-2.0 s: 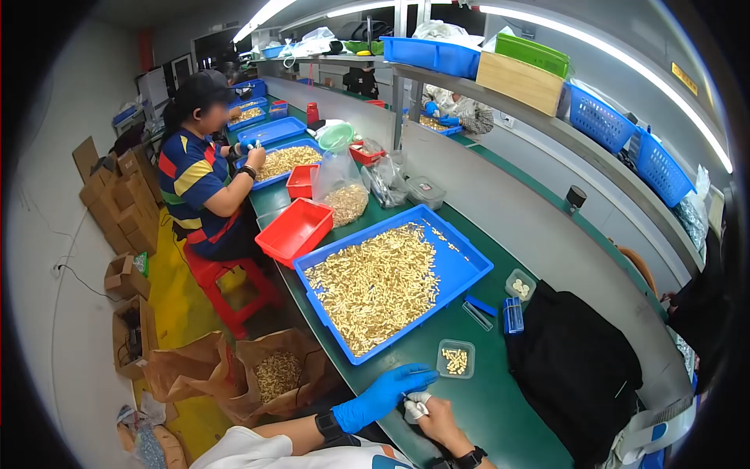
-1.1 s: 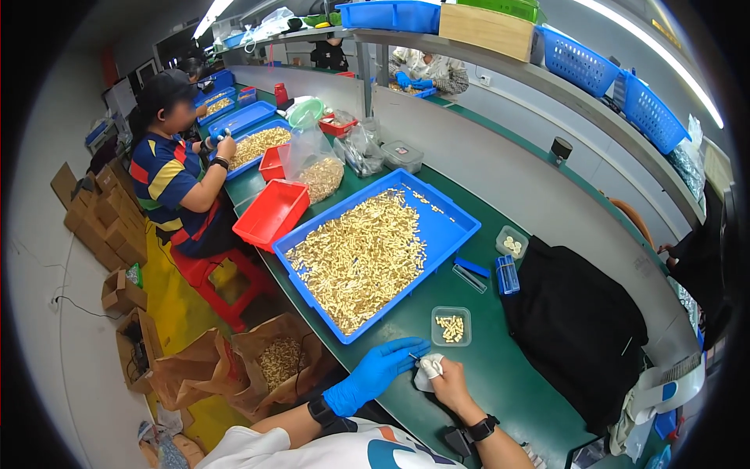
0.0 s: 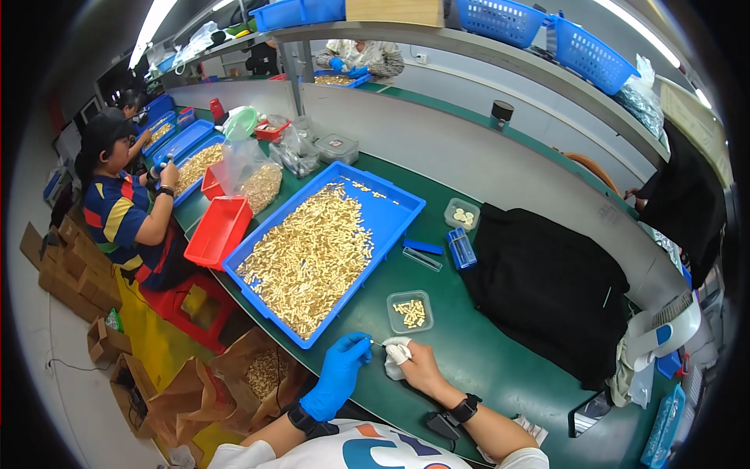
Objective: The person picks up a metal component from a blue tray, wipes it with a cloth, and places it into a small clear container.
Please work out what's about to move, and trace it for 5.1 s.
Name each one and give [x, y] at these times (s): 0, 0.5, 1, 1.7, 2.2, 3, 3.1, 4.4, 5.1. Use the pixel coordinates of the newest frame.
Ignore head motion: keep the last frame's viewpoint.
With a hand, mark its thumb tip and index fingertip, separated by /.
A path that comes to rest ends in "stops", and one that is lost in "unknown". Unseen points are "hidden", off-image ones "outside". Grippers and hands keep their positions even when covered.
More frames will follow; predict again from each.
white cloth: [395, 360] [400, 354] [395, 355] [391, 357] [388, 358] [391, 358] [383, 362] [395, 353] [402, 347]
thin metal pin tool: [381, 345] [380, 346] [377, 350] [380, 351] [375, 352] [379, 343] [369, 356] [386, 341] [399, 328]
small brass component: hidden [363, 339] [367, 348] [370, 347] [367, 349] [372, 338] [362, 352] [381, 334] [397, 321]
left hand: [365, 344]/[368, 338] [359, 342]/[362, 336] [367, 350]/[369, 345] [370, 349]/[372, 345] [362, 349]/[364, 345] [337, 330]/[365, 321] [336, 330]/[366, 321] [363, 331]/[377, 321] unknown
right hand: [388, 352]/[388, 347] [388, 352]/[391, 344] [385, 355]/[388, 347] [385, 358]/[388, 349] [383, 358]/[382, 349] [386, 351]/[382, 347] [386, 354]/[381, 350] [396, 344]/[397, 340] [402, 343]/[402, 342]

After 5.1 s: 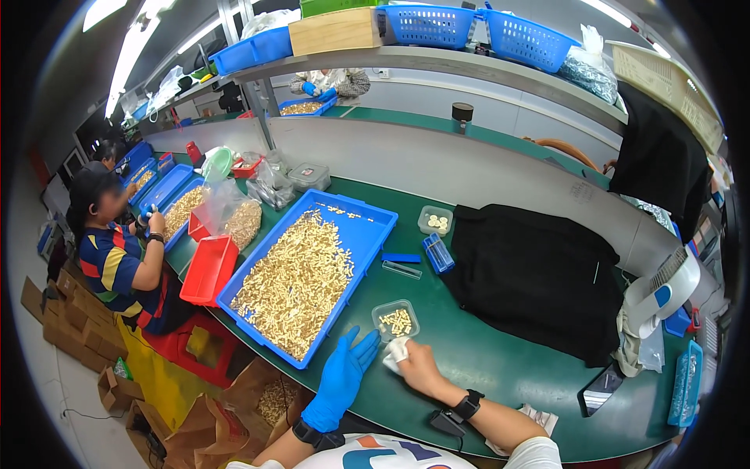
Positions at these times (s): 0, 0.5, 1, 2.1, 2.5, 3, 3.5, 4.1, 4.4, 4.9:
white cloth: [395, 355] [398, 358] [391, 362] [386, 363] [388, 363] [385, 366] [386, 366] [391, 367] [382, 375] [390, 374]
thin metal pin tool: [389, 338] [392, 337] [376, 351] [367, 358] [371, 362] [374, 362] [371, 362] [378, 351] [368, 370] [375, 364]
small brass component: hidden hidden hidden [354, 357] [363, 362] [363, 360] [364, 361] [372, 346] [361, 367] [368, 361]
right hand: [394, 352]/[395, 351] [397, 345]/[395, 349] [381, 358]/[383, 356] [379, 367]/[377, 355] [380, 368]/[380, 359] [378, 367]/[382, 359] [381, 366]/[382, 360] [381, 365]/[377, 369] [382, 361]/[378, 366] [378, 366]/[378, 377]

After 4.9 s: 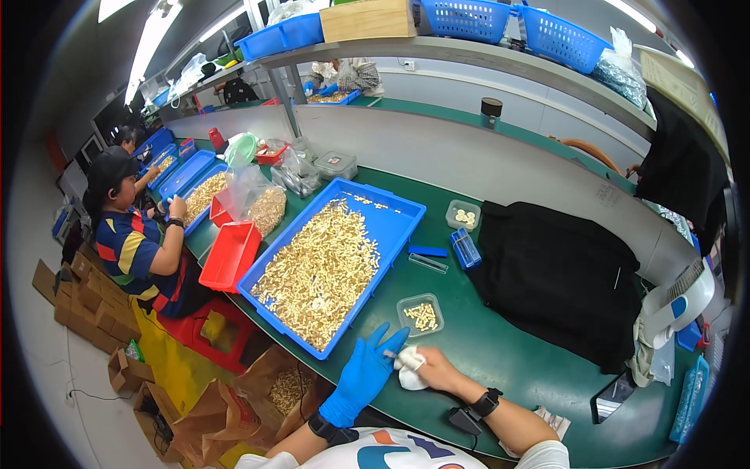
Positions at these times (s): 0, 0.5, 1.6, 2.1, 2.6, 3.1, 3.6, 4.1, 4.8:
white cloth: [410, 368] [398, 376] [408, 365] [413, 353] [410, 358] [407, 359] [410, 359] [400, 380] [411, 367]
thin metal pin tool: [396, 358] [386, 371] [391, 352] [393, 348] [393, 356] [391, 355] [394, 354] [383, 372] [396, 353]
small brass component: [389, 354] [381, 369] [384, 347] hidden hidden hidden hidden hidden hidden
small brass component: hidden hidden hidden [383, 348] [386, 355] [383, 353] [383, 350] [376, 369] [388, 348]
left hand: [361, 337]/[389, 324] [387, 345]/[394, 331] [380, 350]/[382, 335] [380, 352]/[384, 346] [383, 357]/[385, 352] [383, 358]/[384, 351] [381, 355]/[382, 341] [352, 335]/[382, 325] [388, 351]/[391, 334]
right hand: [399, 360]/[398, 370] [390, 375]/[391, 372] [399, 360]/[398, 361] [402, 358]/[403, 346] [402, 363]/[404, 355] [399, 361]/[402, 353] [402, 358]/[402, 354] [394, 373]/[390, 374] [402, 358]/[397, 367]

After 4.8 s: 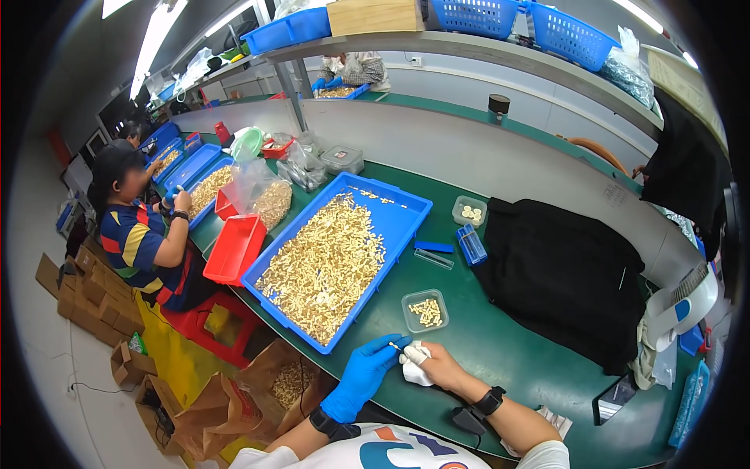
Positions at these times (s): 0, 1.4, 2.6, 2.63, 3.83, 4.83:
white cloth: [415, 363] [431, 345] [416, 359] stops
thin metal pin tool: [400, 349] [427, 327] hidden hidden [397, 353] [402, 353]
small brass component: [393, 345] [424, 321] hidden hidden hidden hidden
left hand: [393, 348]/[395, 331] [377, 322]/[396, 315] [324, 310]/[321, 299] [322, 313]/[320, 302] [385, 355]/[386, 350] [393, 354]/[393, 347]
right hand: [406, 354]/[401, 364] [426, 333]/[423, 338] [407, 351]/[409, 350] [407, 352]/[408, 350] [406, 361]/[406, 351] [409, 360]/[411, 350]

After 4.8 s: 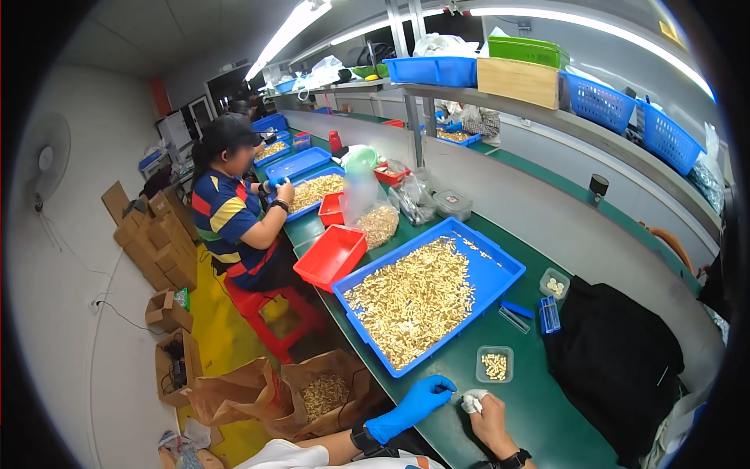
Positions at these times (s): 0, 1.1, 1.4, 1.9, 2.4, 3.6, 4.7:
thin metal pin tool: [459, 395] [476, 382] [472, 386] [466, 393] [466, 395] [461, 391] [457, 393]
small brass component: [454, 392] [474, 375] [455, 392] [464, 386] [462, 389] [459, 384] hidden
left hand: [451, 394]/[452, 388] [439, 367]/[465, 366] [437, 366]/[465, 367] [438, 365]/[465, 367] [461, 394]/[469, 380] [454, 383]/[463, 371] [450, 388]/[453, 385]

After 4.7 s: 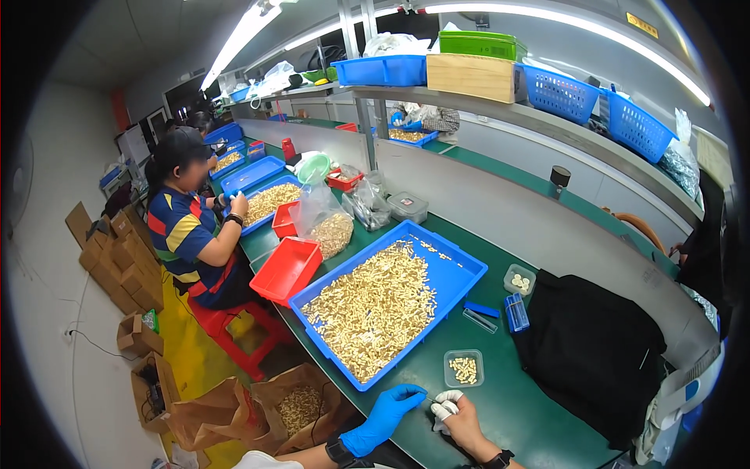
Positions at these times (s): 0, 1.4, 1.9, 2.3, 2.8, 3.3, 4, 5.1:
white cloth: [444, 412] [429, 396] [431, 397] [429, 409] [444, 412] [445, 408] [441, 417] [448, 409]
thin metal pin tool: [429, 401] hidden hidden [410, 403] [429, 403] [431, 401] [427, 408] [435, 393]
small brass component: hidden hidden hidden hidden [419, 400] [422, 397] [421, 403] [433, 387]
left hand: [420, 397]/[423, 393] [403, 396]/[407, 391] [407, 398]/[411, 393] [410, 407]/[410, 400] [424, 405]/[425, 400] [426, 401]/[429, 395] [419, 403]/[423, 397] [394, 375]/[424, 374]
right hand: [437, 404]/[433, 403] [421, 402]/[424, 399] [421, 405]/[424, 401] [424, 415]/[424, 405] [436, 411]/[439, 402] [439, 407]/[441, 399] [434, 414]/[435, 407] [440, 410]/[433, 402]

